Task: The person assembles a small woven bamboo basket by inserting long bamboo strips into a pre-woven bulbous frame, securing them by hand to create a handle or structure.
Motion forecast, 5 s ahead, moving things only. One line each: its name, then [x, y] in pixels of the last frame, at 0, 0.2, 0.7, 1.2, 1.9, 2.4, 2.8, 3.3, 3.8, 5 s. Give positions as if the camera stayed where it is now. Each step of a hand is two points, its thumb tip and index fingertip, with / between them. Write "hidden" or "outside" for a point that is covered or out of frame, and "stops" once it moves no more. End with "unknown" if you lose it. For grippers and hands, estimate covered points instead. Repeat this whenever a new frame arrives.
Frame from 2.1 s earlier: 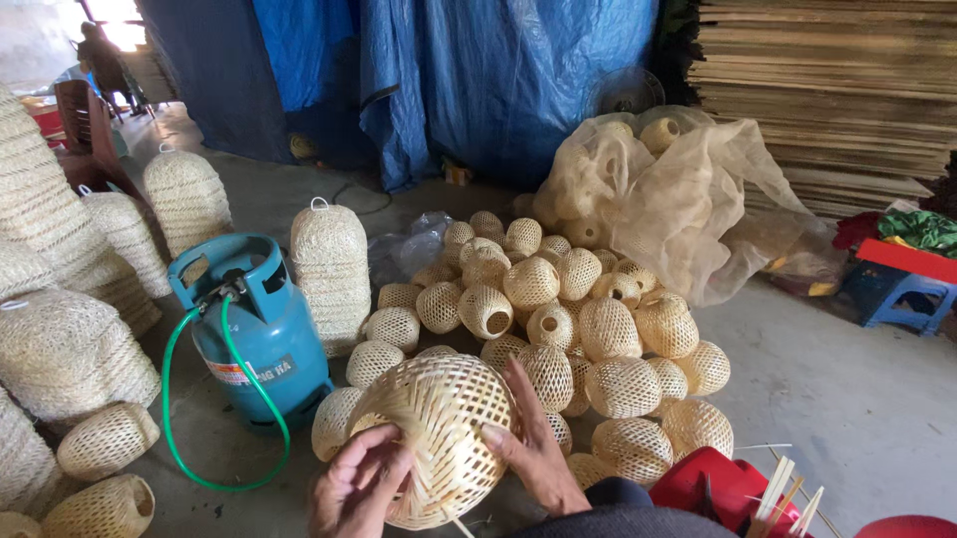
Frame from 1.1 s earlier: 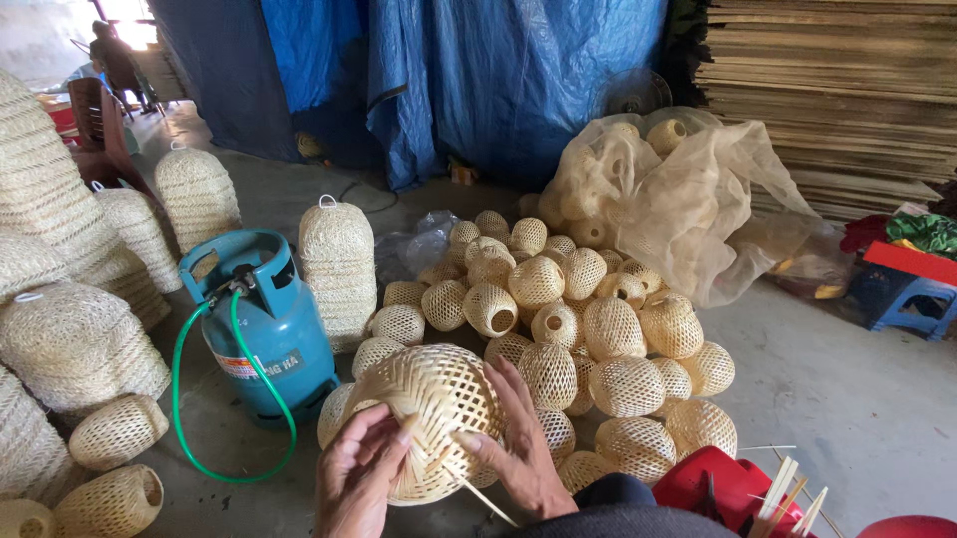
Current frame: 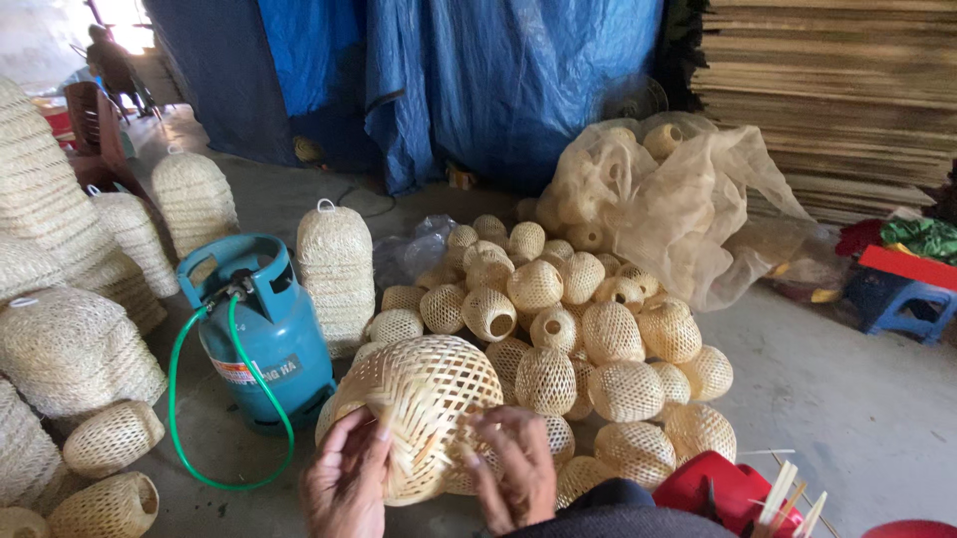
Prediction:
bulbous woven bamboo basket: [419, 415] [415, 412] [408, 401] [415, 416] [406, 412] [399, 392] [419, 395] [426, 403] [423, 406] [398, 396]
thin bamboo strip: [453, 454] [458, 459] [447, 469] [439, 457] [446, 460] [445, 466] [437, 482] [451, 471] [458, 462] [456, 457]
left hand: [387, 430]/[378, 407] [388, 440]/[373, 404] [391, 441]/[366, 405] [399, 449]/[373, 410] [389, 444]/[360, 407] [402, 454]/[353, 403] [394, 451]/[353, 401] [397, 455]/[358, 402] [394, 452]/[359, 402] [399, 468]/[345, 424]
right hand: [459, 449]/[468, 419] [460, 473]/[482, 412] [458, 484]/[473, 453] [441, 486]/[436, 448] [452, 477]/[460, 460] [451, 485]/[457, 480] [438, 506]/[453, 493] [456, 483]/[462, 482] [467, 467]/[463, 486] [467, 468]/[463, 470]

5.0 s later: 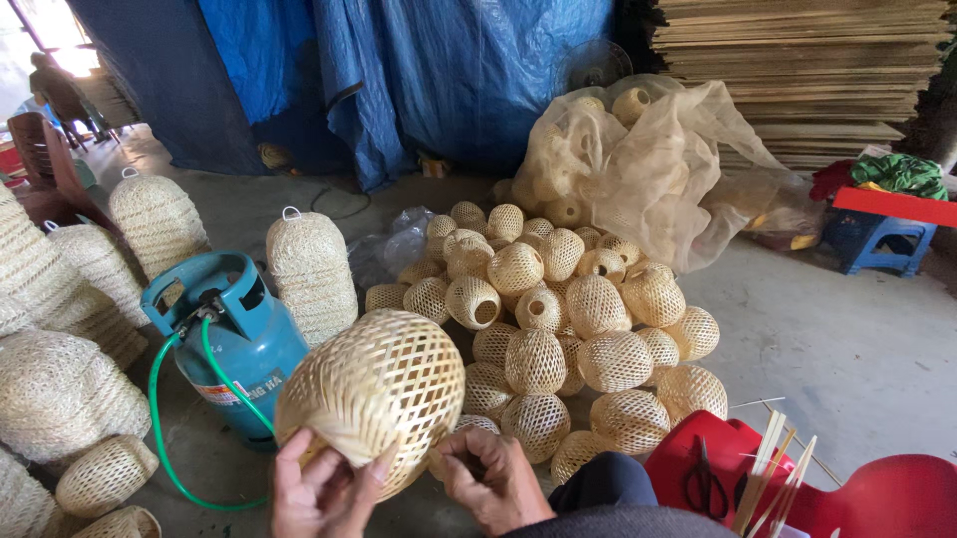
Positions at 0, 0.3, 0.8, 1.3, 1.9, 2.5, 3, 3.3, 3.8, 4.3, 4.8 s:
bulbous woven bamboo basket: [371, 400] [341, 400] [318, 418] [276, 410] [319, 411] [380, 406] [402, 431] [409, 436] [407, 434] [354, 397] [353, 398]
thin bamboo strip: [429, 454] [419, 449] [403, 440] [387, 431] hidden hidden hidden hidden hidden hidden hidden
left hand: [379, 472]/[320, 435] [400, 492]/[359, 458] [403, 492]/[364, 463] [401, 489]/[360, 463] [306, 472]/[252, 452] [360, 482]/[342, 451] [402, 469]/[375, 361] [407, 465]/[385, 345] [376, 446]/[355, 345] [311, 430]/[266, 354] [316, 425]/[270, 357]
right hand: [440, 464]/[438, 466] [439, 459]/[436, 462] [425, 438]/[423, 441] [398, 436]/[396, 437] [419, 459]/[431, 419] [444, 392]/[448, 334] [436, 406]/[418, 301] [434, 414]/[405, 308] [433, 415]/[394, 305] [454, 441]/[450, 425] [426, 458]/[435, 435]

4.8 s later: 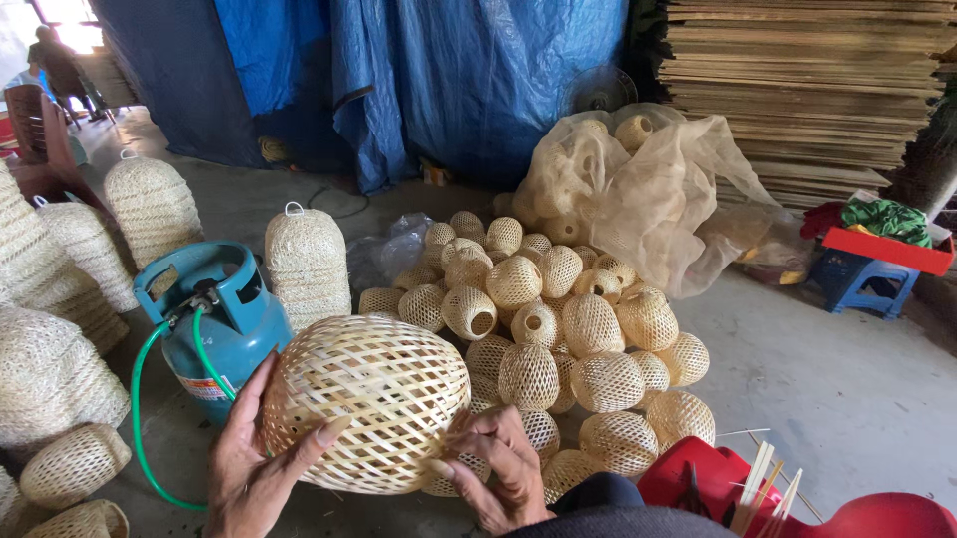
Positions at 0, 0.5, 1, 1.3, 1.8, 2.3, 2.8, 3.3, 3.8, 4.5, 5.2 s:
bulbous woven bamboo basket: [365, 403] [354, 412] [350, 412] [344, 419] [351, 438] outside outside outside outside stops
left hand: [327, 428]/[282, 355] [316, 438]/[265, 362] [314, 441]/[258, 360] [309, 443]/[254, 364] [311, 455]/[264, 381] outside/[303, 470] outside/[320, 474] outside/[371, 519] outside/[380, 537] outside outside
right hand: [436, 470]/[447, 447] [438, 469]/[433, 447] [439, 482]/[431, 443] [440, 483]/[430, 449] [465, 477]/[456, 428] outside/[451, 508] outside/[436, 534] outside outside outside outside

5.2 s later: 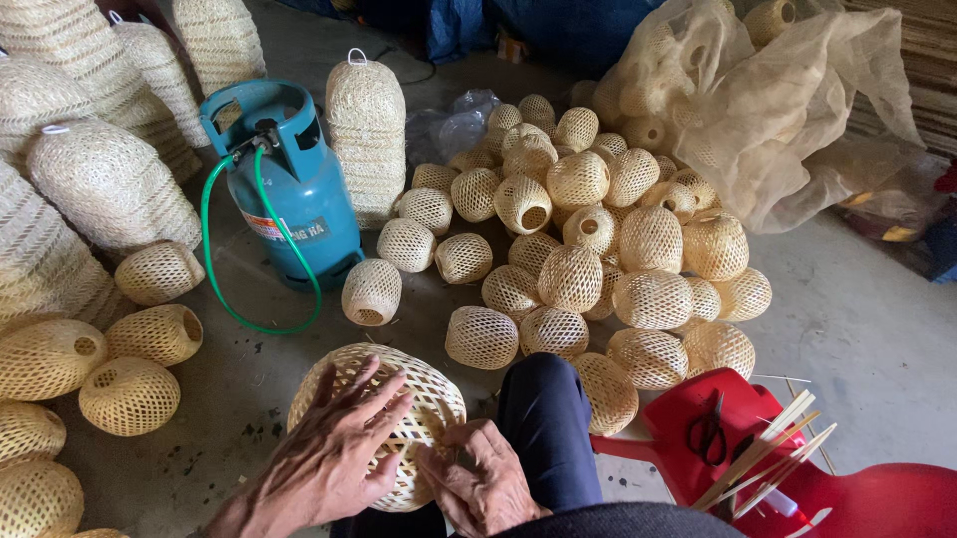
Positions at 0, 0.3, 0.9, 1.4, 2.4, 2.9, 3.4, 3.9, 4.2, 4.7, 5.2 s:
right hand: [432, 484]/[420, 450] [440, 451]/[428, 426] [435, 462]/[421, 434] [454, 465]/[427, 436] [440, 469]/[421, 437] [422, 486]/[421, 445] [423, 470]/[428, 451] [426, 477]/[416, 449] stops

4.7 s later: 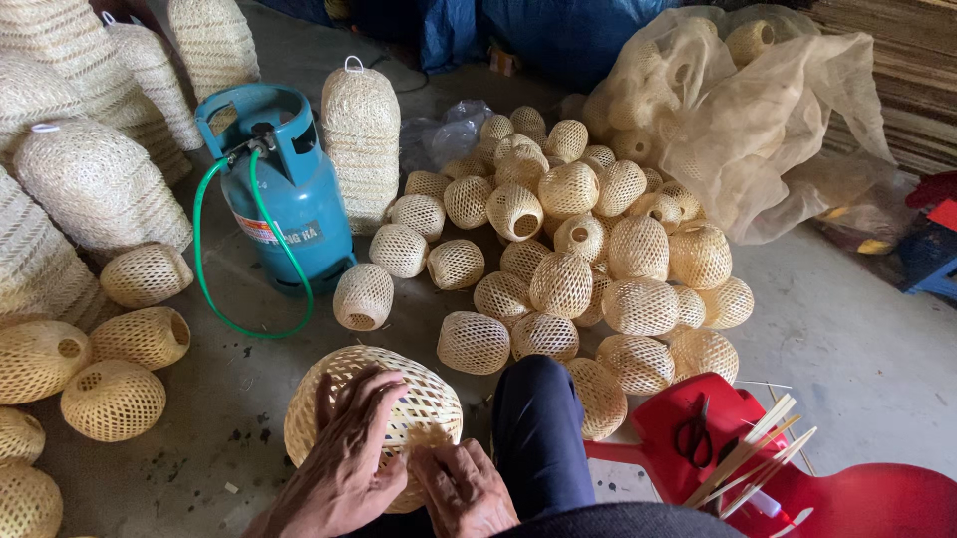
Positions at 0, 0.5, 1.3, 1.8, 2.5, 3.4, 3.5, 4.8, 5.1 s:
bulbous woven bamboo basket: [374, 429] [369, 431] [372, 431] [381, 381] [416, 324] [417, 322] [417, 317] [406, 314] [406, 315]
left hand: [403, 462]/[403, 384] [400, 457]/[398, 388] [365, 436]/[332, 365] [339, 398]/[288, 355] [386, 321]/[338, 285] [403, 336]/[349, 276] [402, 336]/[346, 275] [379, 346]/[332, 288] [378, 349]/[329, 288]
right hand: [425, 483]/[417, 452] [421, 482]/[413, 447] [423, 479]/[454, 391] [433, 443]/[470, 350] [473, 356]/[497, 303] [476, 360]/[500, 305] [479, 358]/[499, 305] [459, 360]/[464, 350] [454, 359]/[459, 354]

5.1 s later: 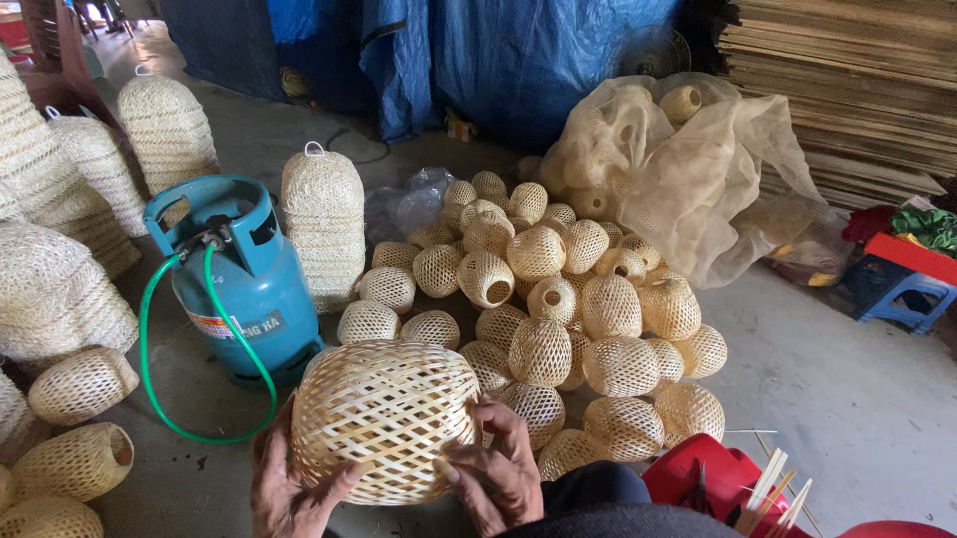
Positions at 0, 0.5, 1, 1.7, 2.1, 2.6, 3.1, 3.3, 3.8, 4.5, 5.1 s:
bulbous woven bamboo basket: [386, 421] [380, 430] [373, 406] [372, 412] [367, 422] [369, 423] [381, 415] [387, 429] [389, 441] [391, 447] [389, 437]
left hand: [357, 462]/[299, 396] [364, 462]/[298, 388] [353, 457]/[285, 379] [354, 461]/[281, 385] [316, 469]/[279, 391] [316, 436]/[289, 399] [319, 440]/[301, 395] [305, 437]/[305, 401] [292, 442]/[311, 414] [302, 442]/[319, 425] [292, 444]/[314, 423]
right hand: [442, 471]/[448, 464] [436, 482]/[432, 463] [505, 397]/[497, 405] [452, 449]/[458, 432] [480, 427]/[478, 419] [453, 440]/[446, 401] [488, 408]/[471, 415] [478, 425]/[461, 429] [475, 421]/[464, 446] [460, 430]/[459, 444] [472, 453]/[467, 444]

